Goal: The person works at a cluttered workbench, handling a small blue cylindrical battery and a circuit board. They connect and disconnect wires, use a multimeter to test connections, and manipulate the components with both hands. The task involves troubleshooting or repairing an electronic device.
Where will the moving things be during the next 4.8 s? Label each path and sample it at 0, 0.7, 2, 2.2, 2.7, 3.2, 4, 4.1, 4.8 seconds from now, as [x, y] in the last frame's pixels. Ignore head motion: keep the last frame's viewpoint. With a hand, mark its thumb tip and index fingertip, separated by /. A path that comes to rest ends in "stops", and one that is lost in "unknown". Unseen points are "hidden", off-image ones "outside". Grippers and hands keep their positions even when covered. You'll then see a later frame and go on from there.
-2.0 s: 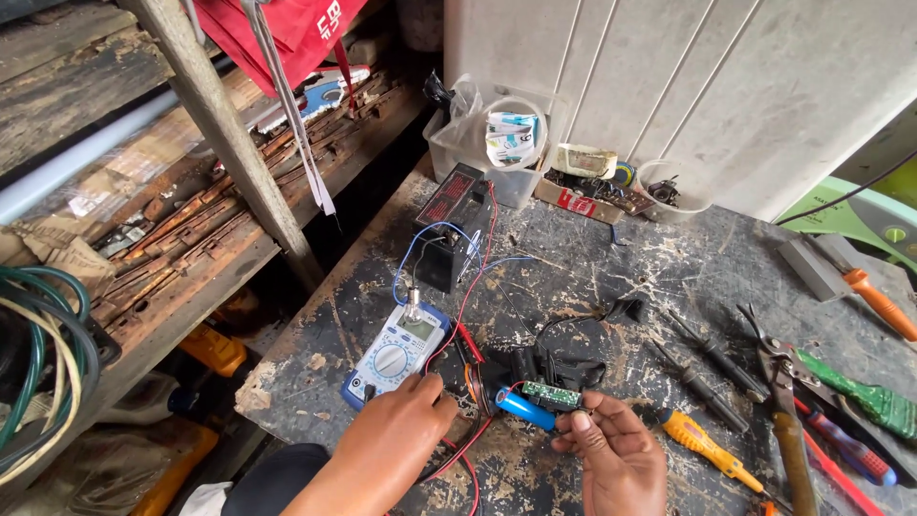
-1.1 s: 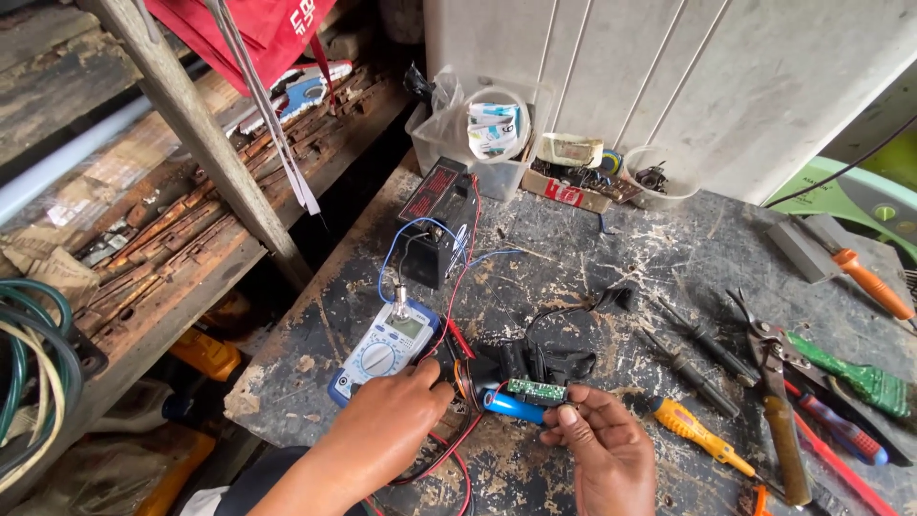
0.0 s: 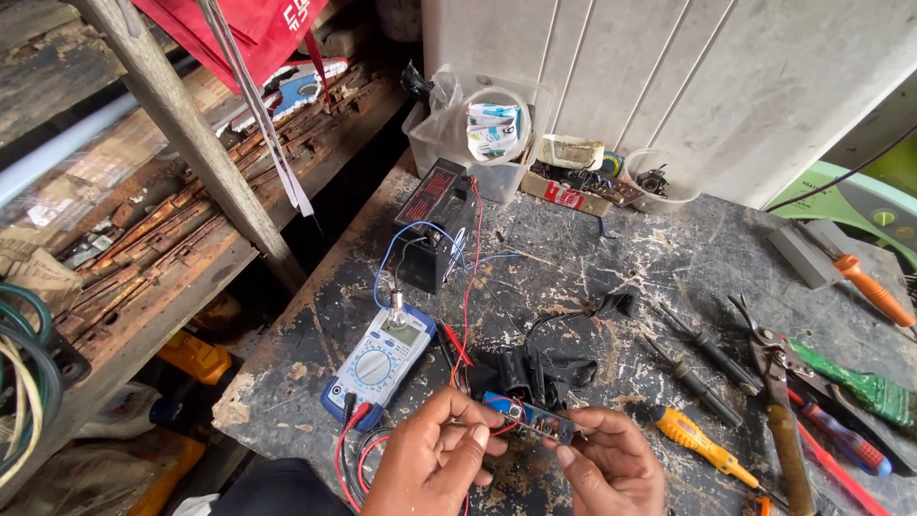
small green circuit board: [540, 421] [526, 430] [535, 401] [535, 402] [532, 399] [532, 404] [528, 409] stops
blue cylindrical battery: [500, 404] [512, 406] [512, 409] [511, 409] [526, 425] [523, 426] [524, 429] stops
thin red wire: [466, 305] [465, 299] [474, 295] [475, 294] [476, 289] [465, 298] [463, 296] [465, 295] [471, 292]
left hand: [485, 427]/[488, 426] [481, 449]/[482, 437] [512, 433]/[515, 428] [512, 425]/[514, 411] [518, 418]/[513, 419] [513, 412]/[501, 416] [501, 412]/[497, 414] stops
right hand: [564, 447]/[578, 415] [555, 451]/[566, 433] [560, 431]/[573, 413] [561, 432]/[573, 413] [558, 432]/[569, 415] [563, 432]/[567, 413] [554, 435]/[566, 413] [553, 435]/[564, 414] [542, 438]/[559, 410]

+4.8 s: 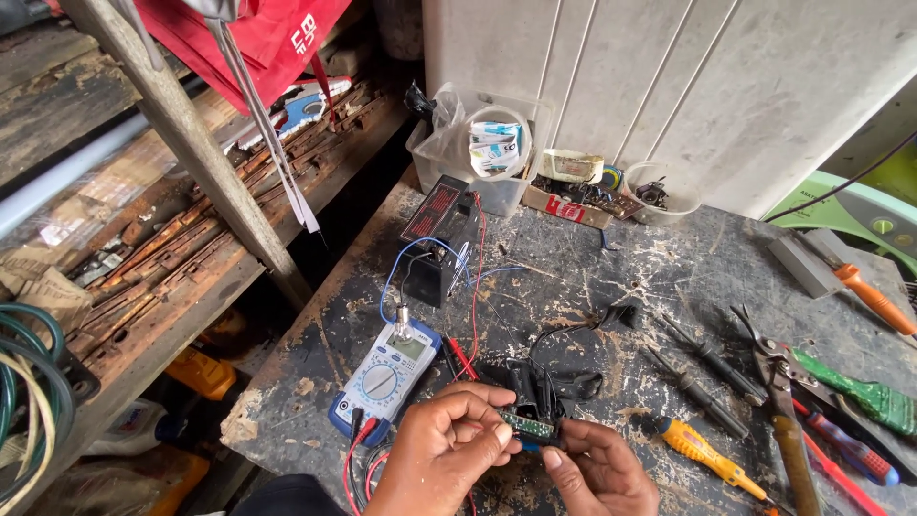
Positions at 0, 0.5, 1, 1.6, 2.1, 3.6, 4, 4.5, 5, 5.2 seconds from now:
small green circuit board: [527, 426] [524, 433] hidden hidden [525, 441] [523, 429] [519, 420] [510, 425] [502, 433] [501, 429]
blue cylindrical battery: [529, 447] [529, 455] [547, 449] [550, 450] hidden [527, 451] [510, 443] [510, 444] hidden hidden
thin red wire: [474, 307] [477, 308] [479, 313] [459, 318] [460, 317] [475, 307] [474, 307] [458, 310] stops
left hand: [507, 427]/[507, 432] [517, 448]/[516, 451] [521, 465]/[518, 466] [517, 461]/[515, 466] [517, 457]/[514, 454] [503, 435]/[505, 427] [495, 441]/[492, 440] [501, 461]/[496, 468] [492, 460]/[481, 460] [489, 459]/[476, 461]
right hand: [547, 451]/[562, 422] [525, 473]/[531, 453] [533, 466]/[531, 453] [532, 472]/[529, 461] [542, 462]/[538, 443] [529, 465]/[530, 419] [526, 448]/[532, 414] [522, 447]/[531, 417] [513, 457]/[523, 421] [518, 454]/[522, 431]

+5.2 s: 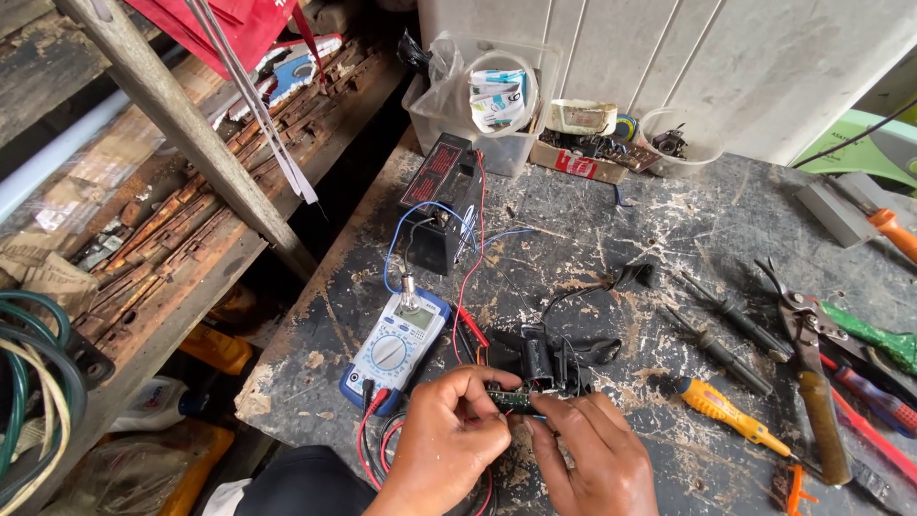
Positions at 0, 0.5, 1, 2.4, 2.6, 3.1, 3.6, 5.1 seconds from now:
right hand: [529, 423]/[534, 399] [519, 426]/[519, 416] [530, 430]/[528, 413] [553, 417]/[546, 405] [554, 415]/[551, 406] [547, 417]/[538, 405] [545, 416]/[554, 410] [536, 421]/[547, 406]

